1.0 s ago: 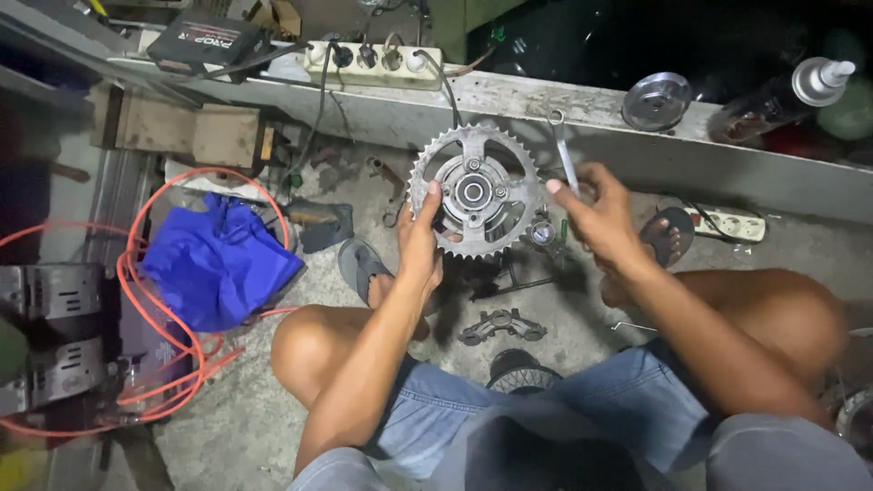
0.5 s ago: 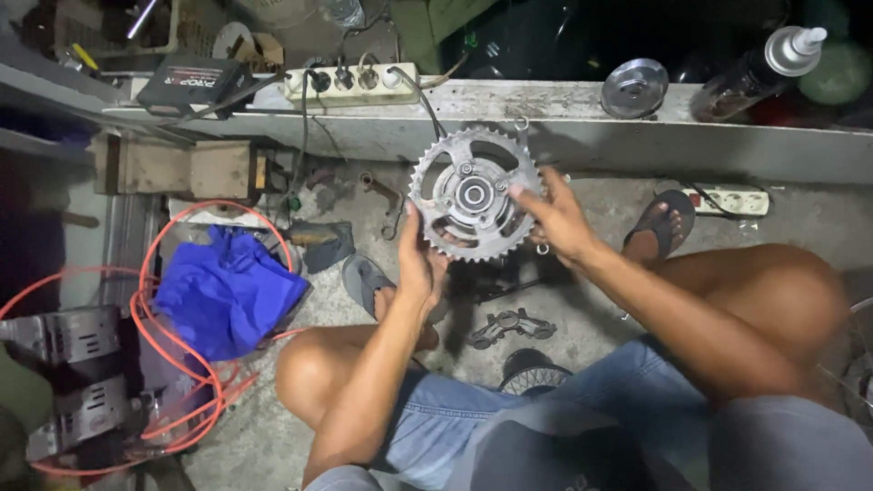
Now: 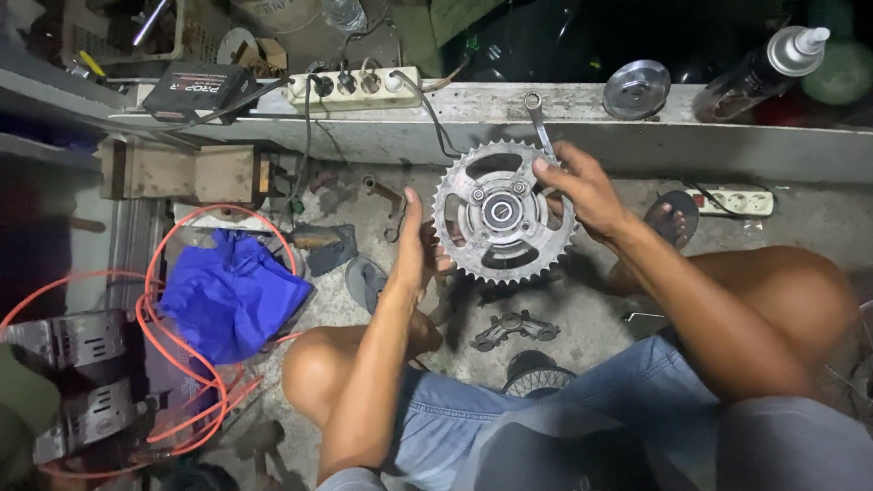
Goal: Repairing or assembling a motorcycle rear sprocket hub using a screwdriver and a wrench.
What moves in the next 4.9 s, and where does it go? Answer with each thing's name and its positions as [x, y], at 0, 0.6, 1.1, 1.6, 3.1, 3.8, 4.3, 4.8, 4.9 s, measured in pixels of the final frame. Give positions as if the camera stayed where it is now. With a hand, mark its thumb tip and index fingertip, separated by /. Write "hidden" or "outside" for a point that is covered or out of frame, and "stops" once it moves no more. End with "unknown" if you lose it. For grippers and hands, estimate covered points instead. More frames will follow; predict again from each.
toothed metal sprocket with hub: [502, 211] [498, 221] [488, 231] [436, 198] [445, 194] [444, 193] [452, 197] stops
silver ring wrench: [548, 153] [543, 155] [532, 172] [509, 203] [476, 250] [455, 263] [467, 255] [472, 245] [473, 241]
left hand: [413, 164]/[449, 201] [430, 193]/[470, 209] [434, 202]/[452, 234] [383, 195]/[401, 204] [399, 189]/[392, 188] [402, 189]/[395, 187] [396, 185]/[415, 187] stops
right hand: [536, 153]/[537, 150] [526, 169]/[527, 163] [514, 187]/[522, 175] [510, 199]/[505, 193] [475, 241]/[459, 258] [454, 246]/[447, 271] [460, 243]/[456, 264] [462, 234]/[465, 258] [464, 231]/[466, 252]

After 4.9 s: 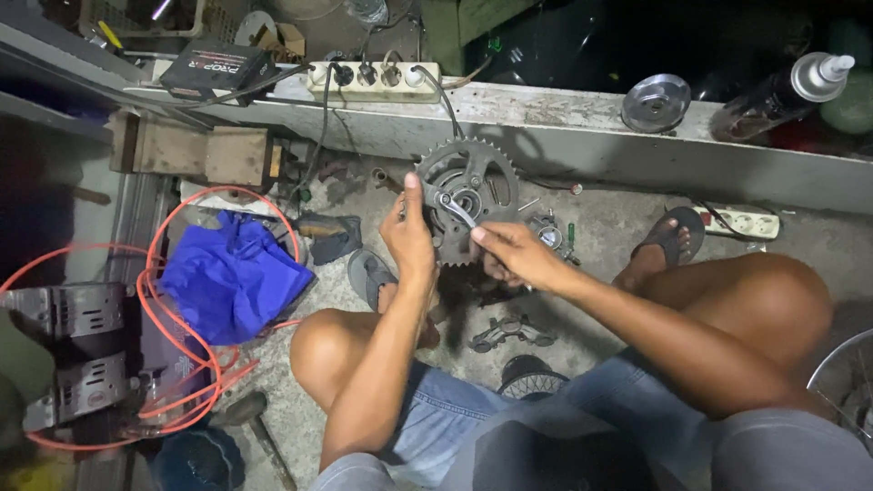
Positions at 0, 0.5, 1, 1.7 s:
toothed metal sprocket with hub: [465, 200] [475, 227] [480, 240] [464, 199]
silver ring wrench: [484, 240] [521, 219] [537, 217] [480, 273]
left hand: [417, 175]/[428, 184] [450, 188]/[441, 199] [484, 206]/[463, 211] [418, 191]/[426, 189]
right hand: [477, 230]/[476, 250] [511, 230]/[510, 225] [531, 221]/[543, 215] [480, 248]/[473, 249]

